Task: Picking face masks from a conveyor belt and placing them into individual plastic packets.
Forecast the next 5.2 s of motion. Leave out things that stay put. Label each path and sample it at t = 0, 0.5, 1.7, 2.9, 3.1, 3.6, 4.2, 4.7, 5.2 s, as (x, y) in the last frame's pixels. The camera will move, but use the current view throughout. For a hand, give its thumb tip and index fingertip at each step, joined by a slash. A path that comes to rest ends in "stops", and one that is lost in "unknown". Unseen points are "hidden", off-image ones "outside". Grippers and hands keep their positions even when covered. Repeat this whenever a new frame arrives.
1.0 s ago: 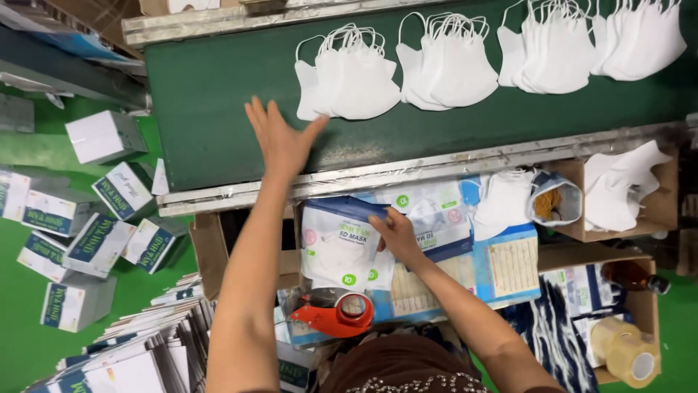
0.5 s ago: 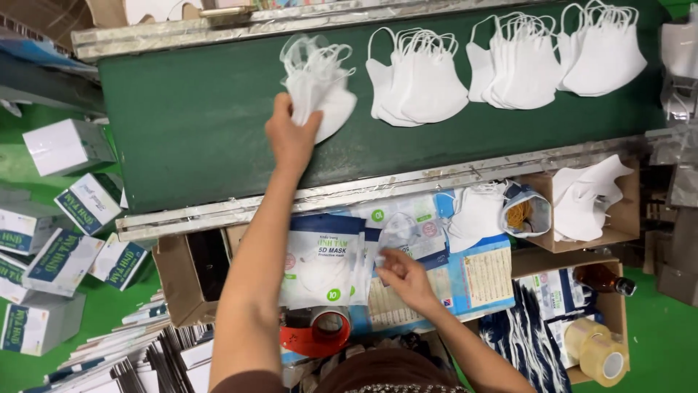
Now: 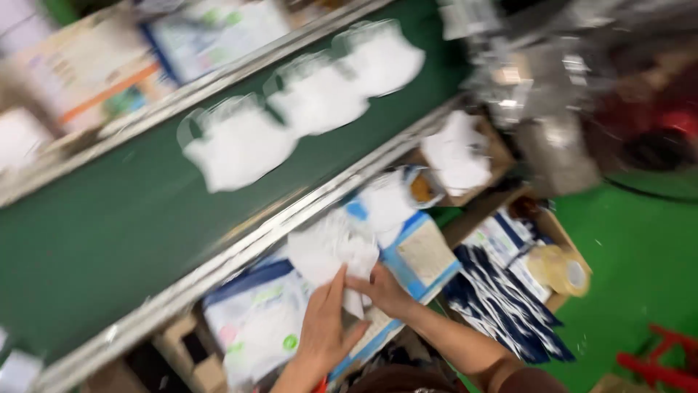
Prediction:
stack of white face masks: (333, 253) (393, 294) (399, 330) (381, 251) (393, 242) hidden hidden hidden hidden
plastic mask packet with navy top: (330, 274) (330, 274) (330, 274) (330, 274) (325, 284) (370, 310) (418, 380) (389, 383) (362, 383)
right hand: (350, 282)/(345, 268) (407, 329)/(403, 282) (399, 324)/(385, 302) (386, 265)/(375, 255) (412, 274)/(397, 265) (445, 247)/(436, 242) (429, 328)/(418, 321) (409, 347)/(401, 336) (372, 365)/(369, 358)

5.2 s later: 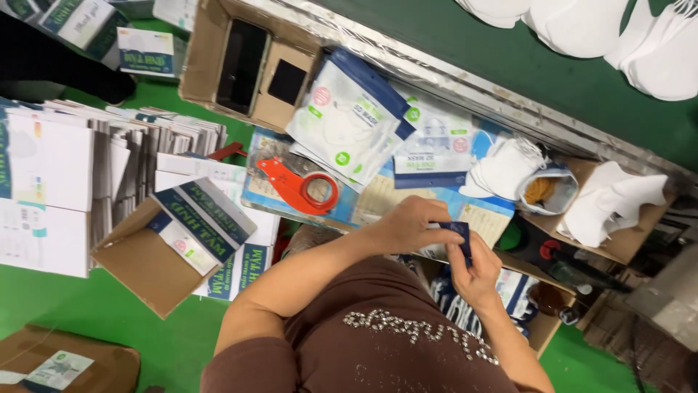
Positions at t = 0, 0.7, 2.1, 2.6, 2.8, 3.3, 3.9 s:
plastic mask packet with navy top: (449, 240) (383, 235) hidden hidden hidden hidden hidden
bunch of filled mask packets: (349, 116) (349, 116) (428, 196) (449, 217) (476, 231) (467, 228) (434, 182)
left hand: (455, 240)/(452, 233) (389, 214)/(379, 204) (390, 202)/(384, 151) (382, 173)/(370, 141) (352, 149)/(316, 119) (344, 138)/(307, 111) (390, 198)/(381, 165)
right hand: (449, 240)/(451, 234) (398, 242)/(399, 242) (412, 216)/(427, 186) (450, 229)/(453, 207) (470, 240)/(471, 220) (467, 231)/(458, 217) (439, 210)/(438, 188)

